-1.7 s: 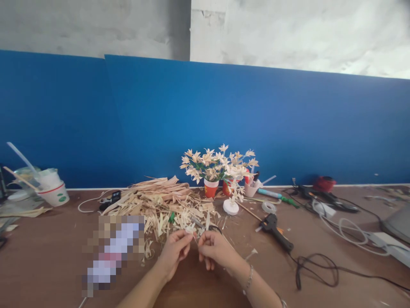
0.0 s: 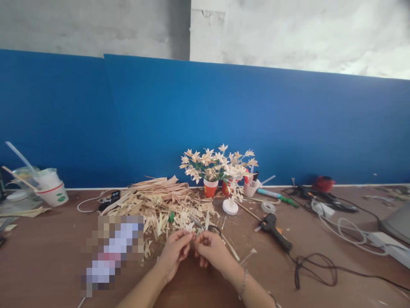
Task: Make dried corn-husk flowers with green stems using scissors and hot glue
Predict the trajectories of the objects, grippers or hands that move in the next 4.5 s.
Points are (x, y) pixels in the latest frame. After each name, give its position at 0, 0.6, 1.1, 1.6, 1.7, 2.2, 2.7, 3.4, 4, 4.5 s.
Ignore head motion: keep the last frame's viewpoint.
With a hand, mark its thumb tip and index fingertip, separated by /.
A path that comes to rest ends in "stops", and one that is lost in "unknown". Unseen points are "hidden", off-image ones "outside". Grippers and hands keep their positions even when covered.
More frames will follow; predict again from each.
right hand: (196, 246)/(196, 246) (194, 244)/(195, 246) (193, 245)/(194, 247) (192, 244)/(195, 247) (192, 244)/(195, 246) (193, 244)/(196, 244) (193, 245)/(196, 247) (193, 243)/(196, 247) (190, 244)/(193, 247) (262, 227)/(259, 226)

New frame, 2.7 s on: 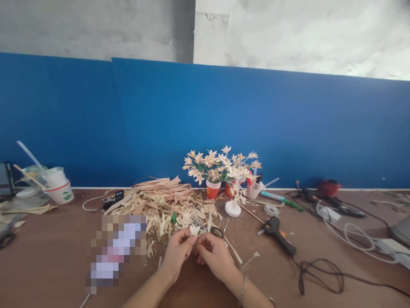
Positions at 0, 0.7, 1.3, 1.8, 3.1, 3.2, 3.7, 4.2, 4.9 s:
small corn-husk flower: (195, 231) (195, 231) (195, 227) (200, 232) (197, 225) (197, 226) (197, 224) stops
black hot glue gun: (274, 228) (274, 228) (274, 228) (276, 230) (217, 236) (215, 236) (212, 237) stops
left hand: (197, 235)/(192, 244) (198, 236)/(196, 244) (199, 236)/(198, 239) (195, 234)/(196, 234) (195, 233)/(196, 230) (195, 233)/(196, 231) (196, 233)/(198, 234) stops
right hand: (196, 246)/(198, 248) (195, 244)/(198, 248) (192, 246)/(196, 248) (266, 230)/(263, 229) (216, 239)/(220, 243) (211, 240)/(217, 245) (210, 239)/(214, 244) (212, 241)/(214, 244) (213, 243)/(214, 244)

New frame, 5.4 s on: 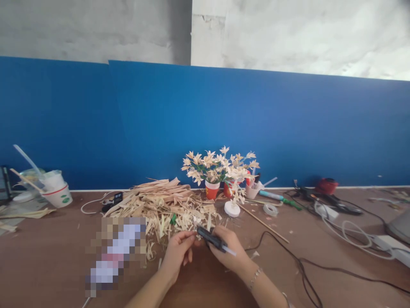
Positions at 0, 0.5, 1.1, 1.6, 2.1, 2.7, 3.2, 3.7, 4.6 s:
small corn-husk flower: (197, 222) (196, 222) (196, 223) (196, 222) (198, 224) (193, 223) (167, 210) (185, 219) (196, 222)
black hot glue gun: (212, 239) (212, 239) (212, 238) (212, 240) (226, 245) (264, 223) (264, 229) stops
green strip: (173, 219) (173, 219) (173, 219) (173, 219) (173, 219) (173, 219) (184, 222) (198, 227) (192, 230)
left hand: (195, 235)/(196, 235) (196, 235)/(196, 235) (196, 235)/(196, 235) (195, 235)/(196, 235) (195, 235)/(196, 235) (192, 231)/(192, 235) (170, 221)/(172, 223) (185, 227)/(186, 231) (195, 234)/(193, 240)
right hand: (214, 244)/(214, 245) (214, 243)/(214, 244) (214, 244)/(214, 245) (214, 244)/(214, 245) (234, 253)/(236, 253) (255, 234)/(252, 230) (173, 216)/(175, 219) (197, 229)/(202, 229) (194, 230)/(197, 233)

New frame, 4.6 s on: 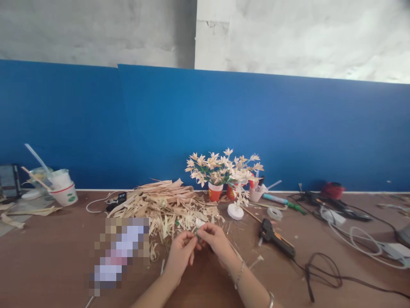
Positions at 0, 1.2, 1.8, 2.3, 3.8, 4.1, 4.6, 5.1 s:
small corn-husk flower: (199, 223) (197, 222) (201, 224) (199, 222) (196, 229) (195, 230) (194, 230) (191, 225)
right hand: (197, 231)/(200, 235) (197, 230)/(197, 234) (199, 231)/(199, 237) (198, 231)/(198, 233) (200, 237)/(199, 242) (200, 239)/(199, 243) (197, 237)/(196, 244) (196, 234)/(195, 233)

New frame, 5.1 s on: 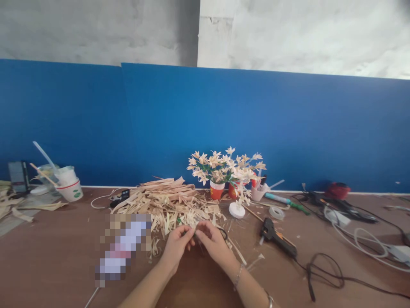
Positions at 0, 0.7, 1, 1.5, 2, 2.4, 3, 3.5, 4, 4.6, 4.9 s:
thin wire stem: (199, 243) (200, 235) (198, 236) hidden hidden hidden hidden hidden hidden hidden hidden
right hand: (197, 232)/(197, 230) (201, 226)/(203, 239) (196, 230)/(197, 239) (194, 234)/(197, 240) (194, 237)/(198, 240) (196, 238)/(197, 242) (195, 237)/(197, 244) (192, 237)/(195, 241) stops

